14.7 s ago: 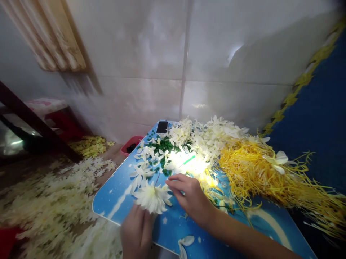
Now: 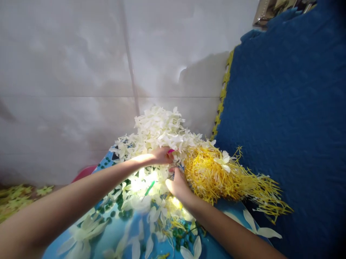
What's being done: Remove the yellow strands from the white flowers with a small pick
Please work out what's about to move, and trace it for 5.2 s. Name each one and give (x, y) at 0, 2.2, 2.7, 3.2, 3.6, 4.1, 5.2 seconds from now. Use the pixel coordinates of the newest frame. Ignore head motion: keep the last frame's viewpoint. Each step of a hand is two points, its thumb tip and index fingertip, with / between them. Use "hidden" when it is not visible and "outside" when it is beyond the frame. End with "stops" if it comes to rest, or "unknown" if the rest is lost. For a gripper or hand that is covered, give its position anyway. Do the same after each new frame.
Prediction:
small pink pick: (171, 152) hidden hidden hidden hidden hidden (157, 151)
left hand: (173, 162)/(173, 159) (172, 153)/(169, 150) unknown

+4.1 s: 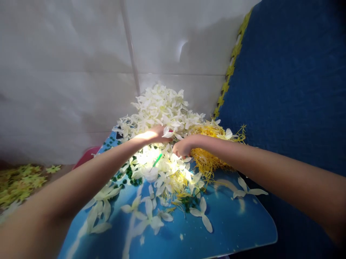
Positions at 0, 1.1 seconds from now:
left hand: (170, 139)/(168, 135) (165, 137)/(161, 136)

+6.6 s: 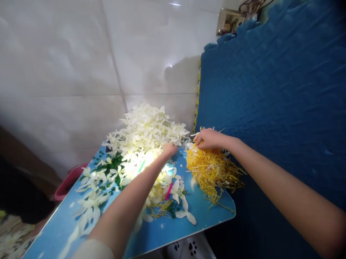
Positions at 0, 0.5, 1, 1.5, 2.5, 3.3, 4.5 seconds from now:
left hand: (180, 148)/(177, 147) (176, 143)/(172, 141) (177, 140)/(174, 139) (181, 139)/(178, 138) unknown
right hand: (196, 147)/(196, 145) (198, 148)/(197, 148) (201, 148)/(197, 151) (201, 149)/(198, 152) (201, 149)/(198, 152) stops

